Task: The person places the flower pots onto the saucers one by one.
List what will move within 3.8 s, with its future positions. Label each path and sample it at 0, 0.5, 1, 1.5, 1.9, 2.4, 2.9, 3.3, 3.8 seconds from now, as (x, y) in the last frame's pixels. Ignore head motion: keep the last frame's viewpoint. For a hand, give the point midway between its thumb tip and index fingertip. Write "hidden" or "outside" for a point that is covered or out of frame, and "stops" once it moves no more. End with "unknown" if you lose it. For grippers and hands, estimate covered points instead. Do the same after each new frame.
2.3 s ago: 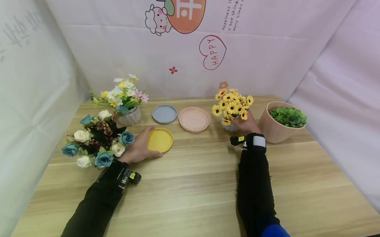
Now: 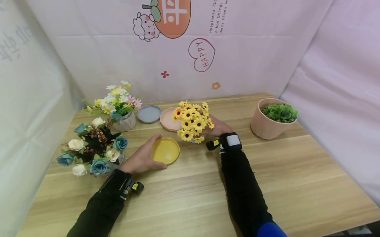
yellow saucer: (166, 151) (167, 152) (167, 152) (167, 152) (167, 153) (169, 159) stops
small pot of yellow sunflowers: (194, 123) (187, 126) (183, 127) (182, 127) (180, 127) (165, 137) (162, 139) (160, 140) (160, 142)
right hand: (198, 121) (196, 123) (189, 124) (188, 125) (186, 126) (173, 137) (167, 137) (167, 139) (167, 141)

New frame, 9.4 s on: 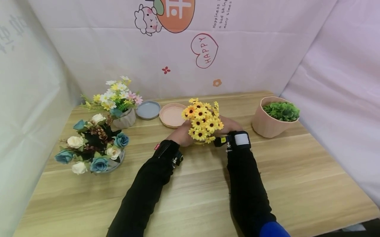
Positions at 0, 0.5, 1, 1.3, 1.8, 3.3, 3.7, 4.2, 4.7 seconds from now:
yellow saucer: (202, 140) (207, 135) (210, 130) (212, 127) (211, 126) stops
small pot of yellow sunflowers: (203, 122) (208, 116) (213, 111) (213, 108) (209, 107) (216, 109) stops
pink saucer: (174, 115) (174, 115) (174, 115) (174, 115) (174, 115) (178, 122) (178, 123) (178, 126) (175, 132)
pink pot with green plant: (274, 117) (274, 117) (274, 117) (274, 117) (274, 117) (277, 118) (274, 117) (268, 118) (260, 121)
right hand: (212, 122) (215, 119) (219, 117) (219, 116) (219, 115) (261, 112) (264, 111) (258, 114) (250, 119)

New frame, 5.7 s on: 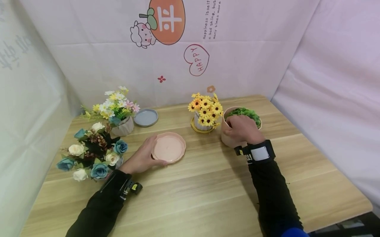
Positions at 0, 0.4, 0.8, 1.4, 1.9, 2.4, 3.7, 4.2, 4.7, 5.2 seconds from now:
pink saucer: (169, 147) (169, 150) (171, 152) (172, 153) (172, 155) (173, 167) (175, 170) (176, 169) (177, 169) (180, 166)
pink pot with green plant: (240, 128) (233, 132) (221, 135) (207, 139) (198, 136) (177, 143) (175, 145) (175, 144) (176, 144) (180, 141)
left hand: (166, 148) (166, 151) (168, 152) (170, 154) (171, 154) (173, 151) (171, 144) (173, 145) (173, 144) (177, 141)
right hand: (233, 130) (226, 136) (214, 142) (202, 149) (198, 151) (184, 159) (185, 144) (184, 143) (186, 143) (189, 141)

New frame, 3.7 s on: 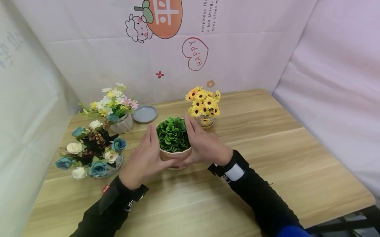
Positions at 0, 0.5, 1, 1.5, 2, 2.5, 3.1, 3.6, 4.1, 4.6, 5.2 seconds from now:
pink saucer: (175, 167) (176, 165) (177, 165) (179, 163) (187, 155) (191, 148) (194, 143) (195, 138) (196, 132) (197, 127) (197, 127)
pink pot with green plant: (175, 142) (174, 141) (175, 140) (179, 137) (188, 132) (193, 125) (196, 121) (197, 116) (198, 111) (199, 107) (199, 107)
left hand: (170, 141) (172, 142) (172, 141) (176, 138) (186, 131) (191, 124) (194, 119) (196, 113) (197, 108) (198, 104) (198, 104)
right hand: (185, 140) (183, 140) (185, 139) (188, 137) (198, 133) (205, 126) (207, 121) (208, 116) (209, 111) (210, 106) (210, 105)

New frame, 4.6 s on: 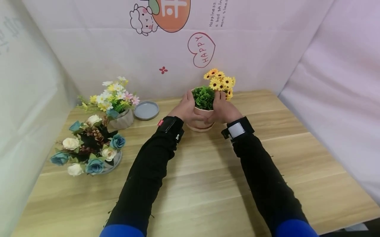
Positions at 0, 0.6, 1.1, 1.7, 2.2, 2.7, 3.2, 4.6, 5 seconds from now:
blue-gray saucer: (146, 111) (146, 111) (146, 111) (146, 111) (146, 111) (146, 111) (146, 111) (146, 115) (147, 120)
left hand: (202, 103) (202, 103) (200, 104) (162, 121) (137, 124) (128, 114) (124, 109) (127, 109) (128, 110)
right hand: (215, 106) (214, 105) (216, 104) (210, 105) (184, 120) (174, 123) (165, 118) (153, 119) (154, 123)

